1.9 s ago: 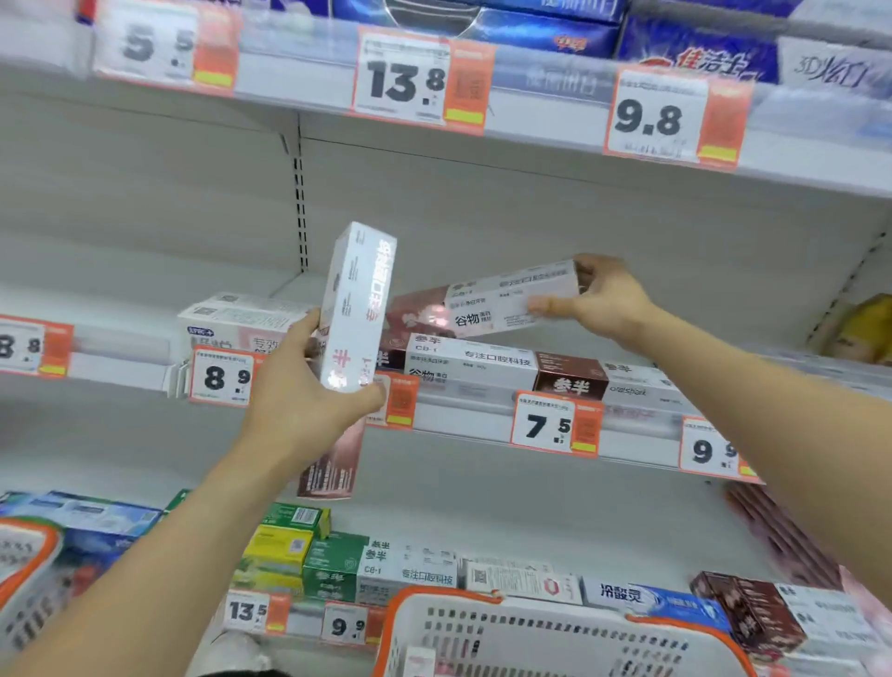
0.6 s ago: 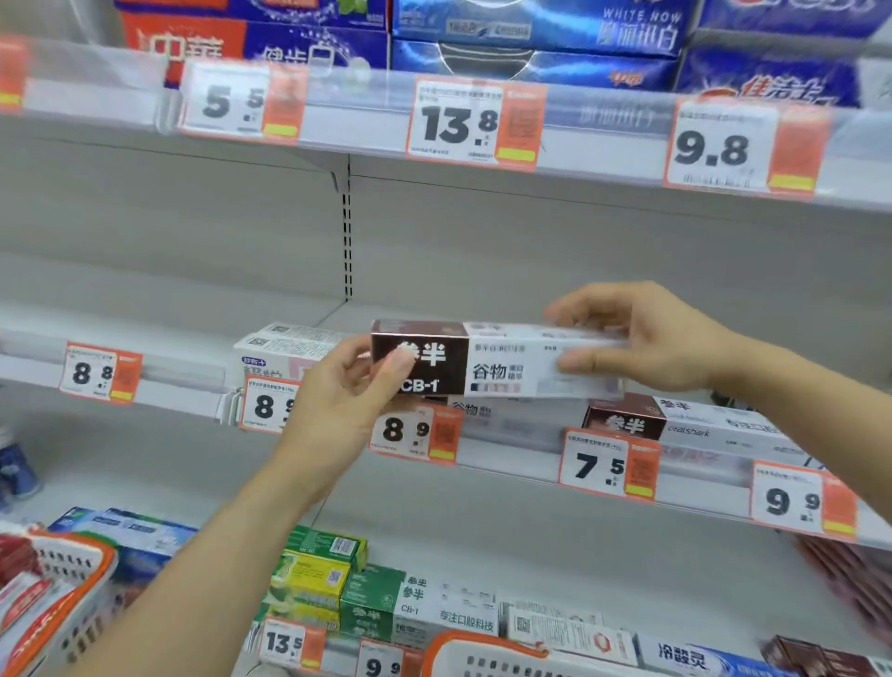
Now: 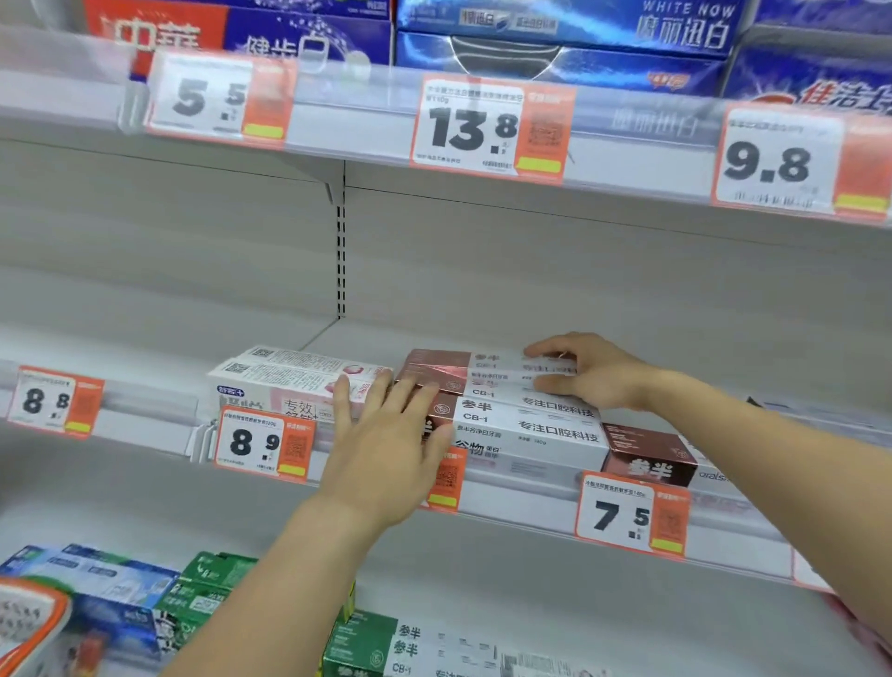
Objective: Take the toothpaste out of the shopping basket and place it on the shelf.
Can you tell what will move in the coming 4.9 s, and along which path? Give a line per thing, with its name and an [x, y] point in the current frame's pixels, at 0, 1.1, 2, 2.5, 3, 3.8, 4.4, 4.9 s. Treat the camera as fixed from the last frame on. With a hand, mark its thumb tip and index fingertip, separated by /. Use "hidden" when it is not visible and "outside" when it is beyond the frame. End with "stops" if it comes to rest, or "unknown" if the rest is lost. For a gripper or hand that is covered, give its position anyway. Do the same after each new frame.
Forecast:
left hand: [446, 418]/[436, 380] [467, 422]/[451, 377] outside outside outside outside outside outside
right hand: [535, 381]/[524, 354] [546, 374]/[534, 353] outside outside outside outside outside outside

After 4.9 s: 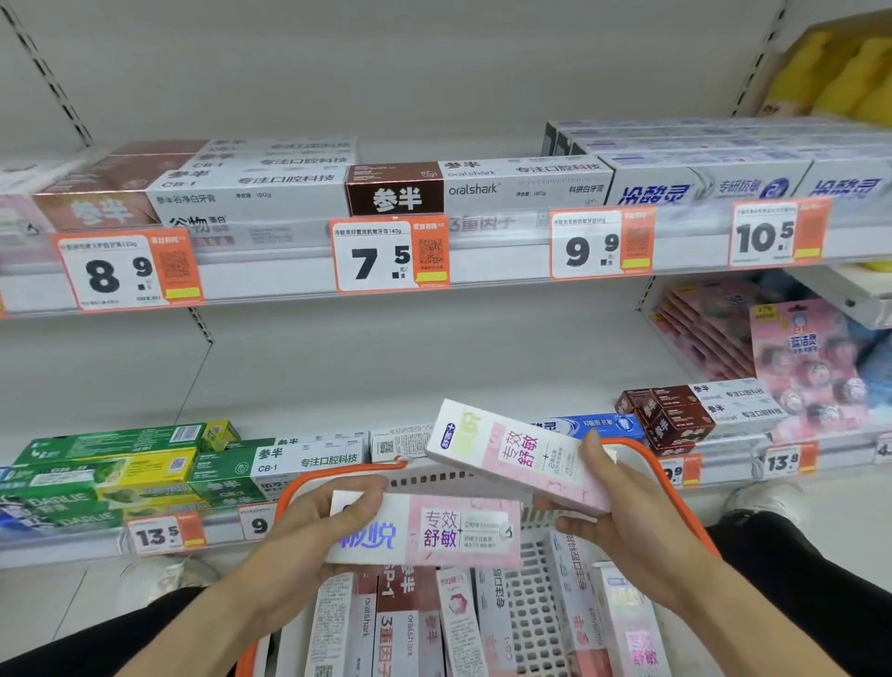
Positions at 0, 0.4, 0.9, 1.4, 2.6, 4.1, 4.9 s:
pink and white toothpaste box: [519, 456] [478, 490] [502, 484] [429, 439] outside outside outside
pink and white toothpaste box: [425, 530] [443, 566] [474, 570] [346, 527] outside outside [7, 135]
left hand: [384, 496]/[393, 491] [416, 491]/[412, 501] [442, 477]/[435, 484] [331, 380]/[327, 382] outside outside outside
right hand: [585, 434]/[545, 452] [535, 523]/[528, 491] [542, 530]/[517, 466] [462, 497]/[443, 389] outside outside [48, 141]/[46, 111]

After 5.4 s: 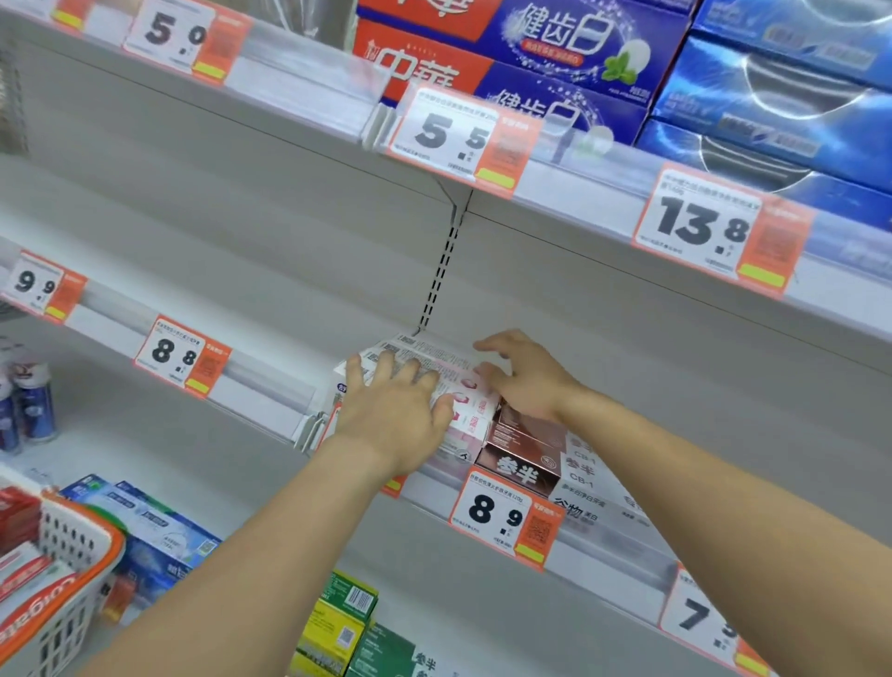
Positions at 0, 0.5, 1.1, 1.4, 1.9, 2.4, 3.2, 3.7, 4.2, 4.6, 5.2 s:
left hand: [445, 390]/[434, 368] outside outside outside outside outside outside outside outside outside outside
right hand: [479, 362]/[473, 347] outside outside outside outside outside outside outside outside outside outside

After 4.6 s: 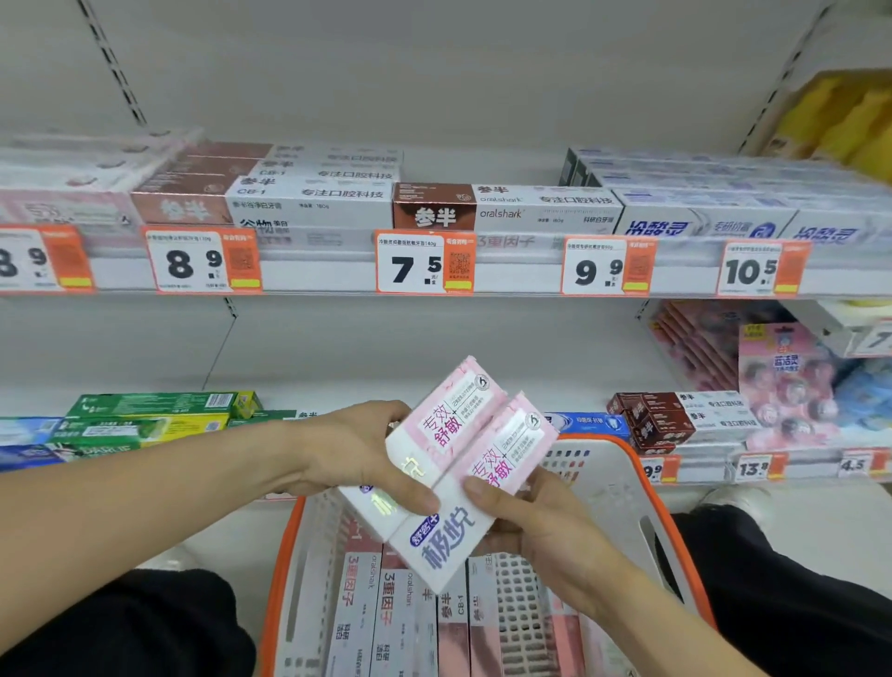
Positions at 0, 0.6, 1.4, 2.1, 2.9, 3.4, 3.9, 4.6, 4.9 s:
pink and white toothpaste box: [425, 444] [312, 430] [25, 255] [14, 211] [4, 208] outside outside [56, 106] [51, 110]
pink and white toothpaste box: [474, 491] [384, 496] [86, 55] [143, 114] [104, 90] [90, 96] outside stops
left hand: [425, 517]/[431, 453] [298, 497]/[324, 430] [26, 318]/[9, 232] outside outside outside outside [16, 219]/outside [20, 226]/outside
right hand: [461, 485]/[465, 468] [441, 444]/[426, 375] [127, 58]/[140, 4] [184, 129]/[189, 97] [161, 84]/[162, 68] [150, 103]/[138, 73] [5, 183]/outside [106, 106]/[100, 65] [113, 108]/[106, 69]

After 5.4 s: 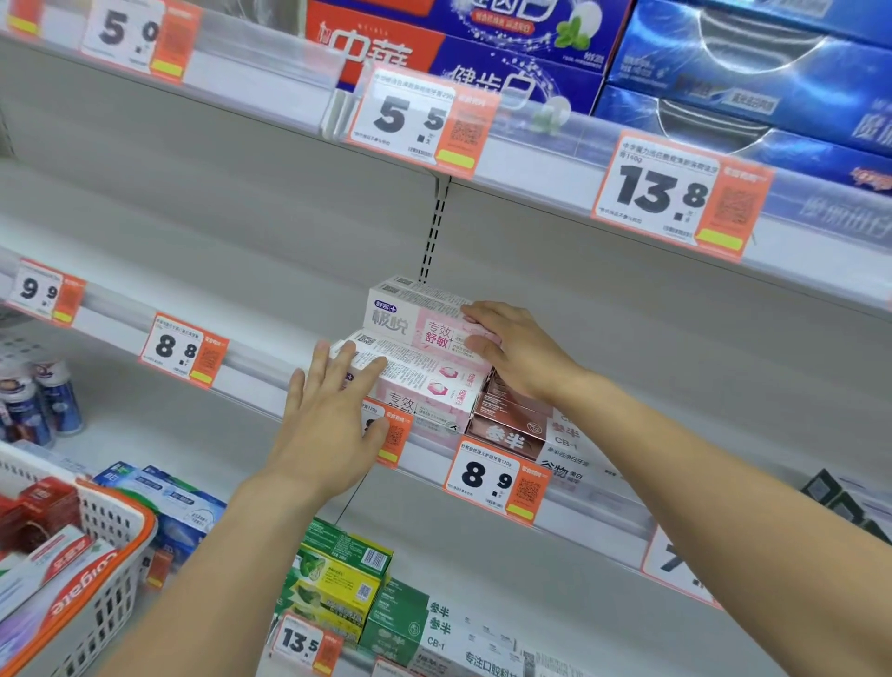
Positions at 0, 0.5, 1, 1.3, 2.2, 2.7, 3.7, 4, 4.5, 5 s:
left hand: [386, 407]/[379, 345] [461, 421]/[462, 431] outside outside outside outside outside outside outside outside
right hand: [470, 336]/[467, 305] [551, 467]/[552, 467] outside outside outside outside outside outside outside outside

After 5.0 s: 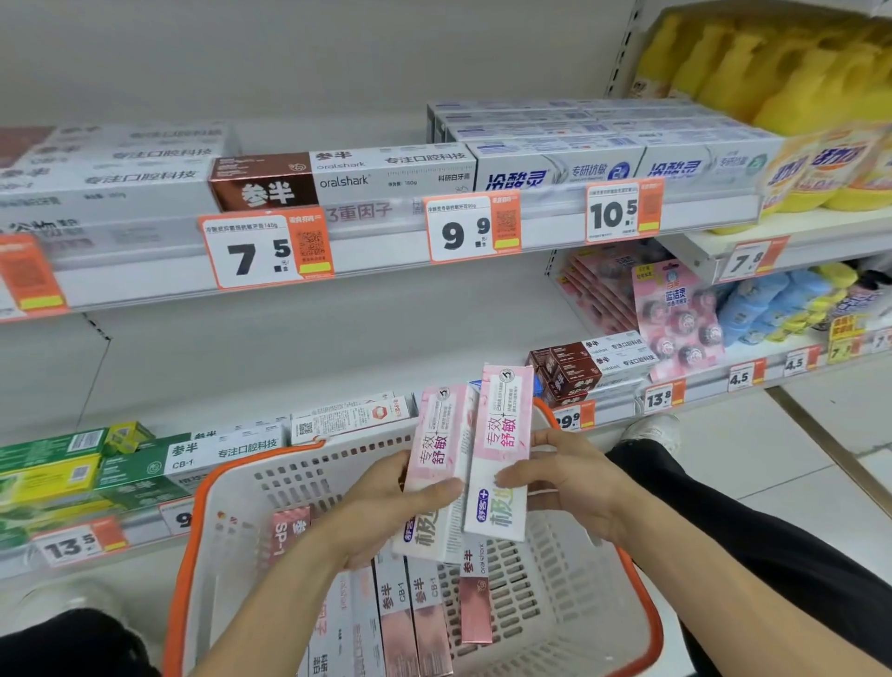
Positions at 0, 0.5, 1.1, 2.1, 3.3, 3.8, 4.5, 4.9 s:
pink and white toothpaste box: [435, 472] [423, 467] [75, 417] outside outside outside outside outside
pink and white toothpaste box: [499, 451] [486, 465] [145, 480] outside outside stops
left hand: [459, 493]/[458, 462] [461, 501]/[459, 450] [73, 509]/[124, 377] outside outside outside outside outside
right hand: [498, 485]/[506, 453] [490, 503]/[496, 453] [235, 387]/[187, 294] outside outside outside outside outside

